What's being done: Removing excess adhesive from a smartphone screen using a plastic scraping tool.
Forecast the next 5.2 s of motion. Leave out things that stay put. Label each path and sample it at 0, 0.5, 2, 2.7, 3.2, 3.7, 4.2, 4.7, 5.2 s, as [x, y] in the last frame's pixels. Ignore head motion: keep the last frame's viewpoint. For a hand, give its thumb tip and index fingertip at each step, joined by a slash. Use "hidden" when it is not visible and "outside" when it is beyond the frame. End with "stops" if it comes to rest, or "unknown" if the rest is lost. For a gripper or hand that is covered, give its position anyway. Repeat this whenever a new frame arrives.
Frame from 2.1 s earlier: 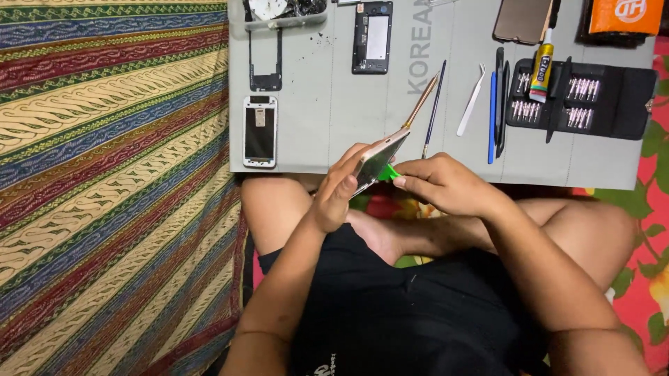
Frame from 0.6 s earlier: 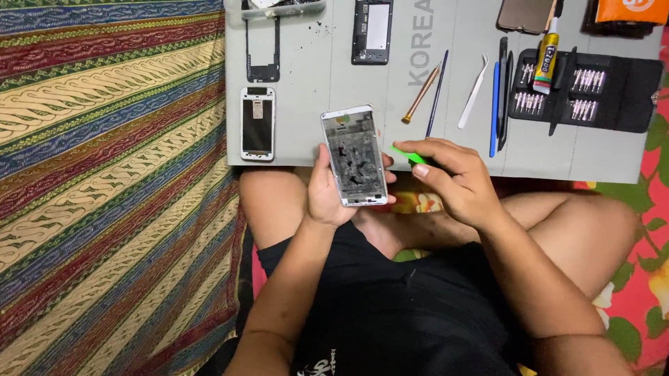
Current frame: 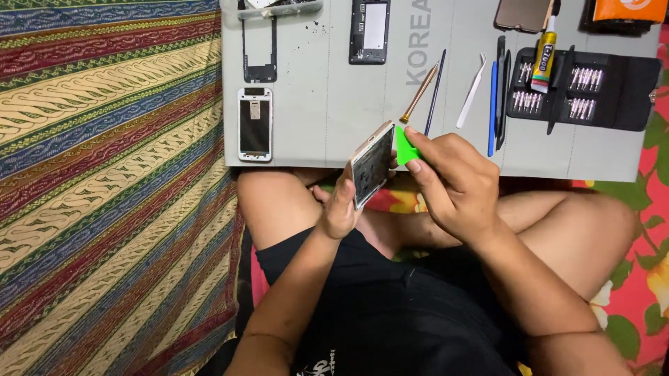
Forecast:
white smartphone body with adhesive residue: [372, 164] [374, 159] [390, 188] [381, 143] [385, 144] stops
green plastic scraper: [408, 150] [399, 155] [440, 159] [397, 145] stops
left hand: [351, 181]/[372, 142] [357, 193]/[375, 139] [394, 226]/[396, 154] [381, 173]/[383, 106] [396, 177]/[390, 106] [395, 179]/[390, 108] [396, 179]/[392, 108] [398, 183]/[397, 108] [397, 186]/[390, 108]
right hand: [412, 159]/[406, 133] [408, 165]/[402, 138] [397, 168]/[407, 163] [404, 138]/[393, 135] [402, 138]/[395, 136] [403, 138]/[397, 138] [404, 137]/[400, 137] [405, 141]/[407, 142] [402, 144]/[408, 145]

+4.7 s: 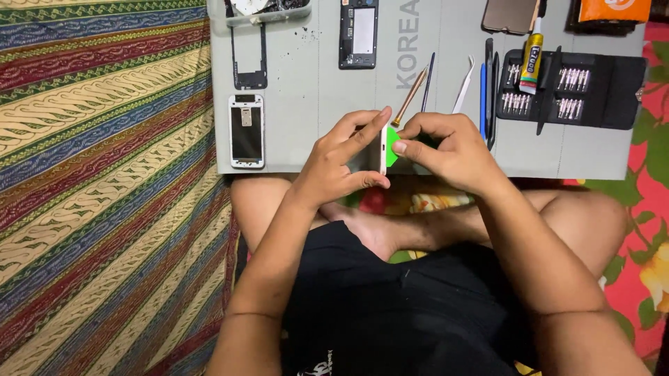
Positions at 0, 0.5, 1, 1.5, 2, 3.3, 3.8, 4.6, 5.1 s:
white smartphone body with adhesive residue: [384, 149] [382, 150] [387, 151] [382, 150] [382, 151] [382, 151] [382, 151] [384, 149] [362, 137]
left hand: [392, 186]/[388, 112] [391, 190]/[381, 112] [398, 188]/[389, 113] [394, 187]/[384, 116] [393, 187]/[385, 116] [391, 188]/[385, 117] [391, 189]/[385, 117] [391, 187]/[387, 112] [364, 162]/[356, 94]
right hand: [397, 144]/[399, 145] [394, 147]/[400, 148] [398, 144]/[398, 148] [396, 143]/[394, 145] [397, 141]/[395, 143] [397, 144]/[395, 144] [398, 145]/[397, 146] [402, 149]/[407, 154] [406, 133]/[403, 138]

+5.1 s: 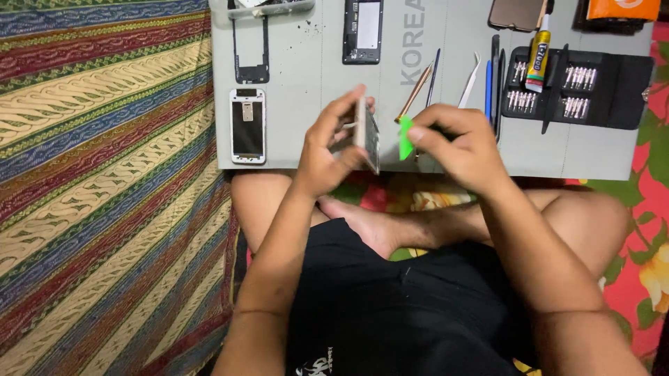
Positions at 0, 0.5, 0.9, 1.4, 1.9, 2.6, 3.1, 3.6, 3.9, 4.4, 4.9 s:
white smartphone body with adhesive residue: [366, 133] [349, 155] [354, 168] [360, 157] [372, 171] [387, 196] [382, 190] [379, 189] stops
green plastic scraper: [408, 138] [420, 156] [415, 174] [442, 160] [452, 141] [447, 149] [403, 180] [398, 180] stops
left hand: [367, 159]/[360, 89] [296, 114]/[362, 97] [300, 127]/[371, 119] [296, 130]/[342, 97] [318, 184]/[345, 146] [373, 181]/[396, 144] [357, 177]/[385, 136] [359, 187]/[385, 139] stops
right hand: [410, 130]/[407, 134] [415, 167]/[412, 143] [403, 187]/[402, 173] [418, 170]/[414, 162] [428, 146]/[425, 138] [444, 159]/[434, 119] [404, 188]/[402, 168] [398, 187]/[397, 169] stops

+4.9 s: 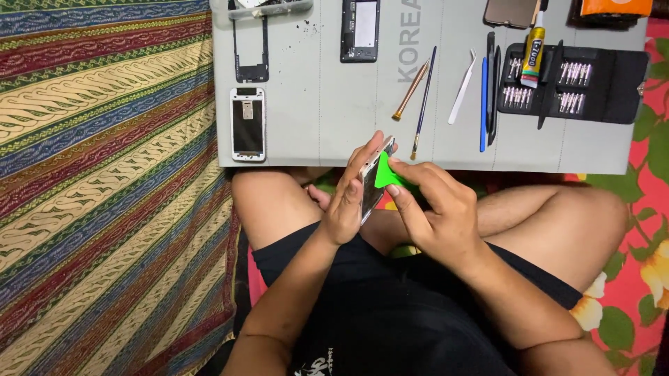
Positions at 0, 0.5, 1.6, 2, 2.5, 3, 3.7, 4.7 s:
white smartphone body with adhesive residue: [372, 183] [378, 168] [379, 180] [365, 185] [368, 189] [368, 188] [369, 190] [373, 200]
green plastic scraper: [390, 174] [392, 173] [396, 167] [448, 140] [458, 154] [471, 150] [477, 152] [438, 186]
left hand: [353, 181]/[377, 135] [367, 195]/[381, 141] [366, 194]/[383, 142] [338, 164]/[368, 134] [343, 166]/[372, 136] [342, 164]/[373, 136] [343, 164]/[375, 138] [355, 180]/[390, 145]
right hand: [391, 183]/[389, 166] [394, 182]/[392, 167] [397, 177]/[398, 161] [458, 156]/[456, 127] [455, 156]/[458, 140] [476, 139]/[448, 137] [438, 161]/[450, 155] [388, 176]/[404, 168]

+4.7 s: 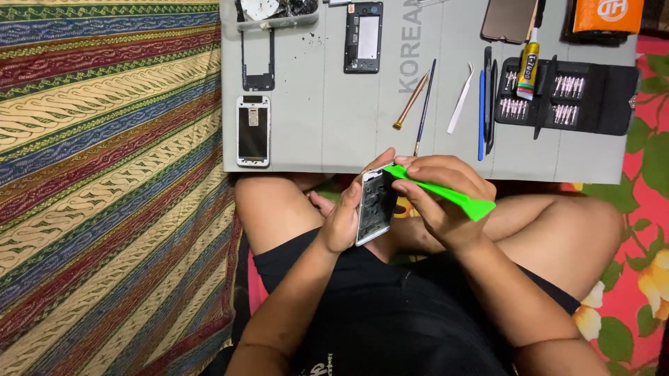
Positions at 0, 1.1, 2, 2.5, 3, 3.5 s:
green plastic scraper: [439, 191] [438, 204] [442, 159] [431, 175] [434, 197] [425, 197]
left hand: [359, 185]/[392, 152] [361, 188]/[389, 154] [364, 190]/[392, 166] [355, 187]/[379, 155] [355, 164]/[392, 149] [358, 172]/[392, 169]
right hand: [391, 181]/[406, 174] [395, 192]/[402, 184] [402, 172]/[408, 169] [392, 172]/[400, 169] [389, 188]/[395, 181] [379, 192]/[376, 189]

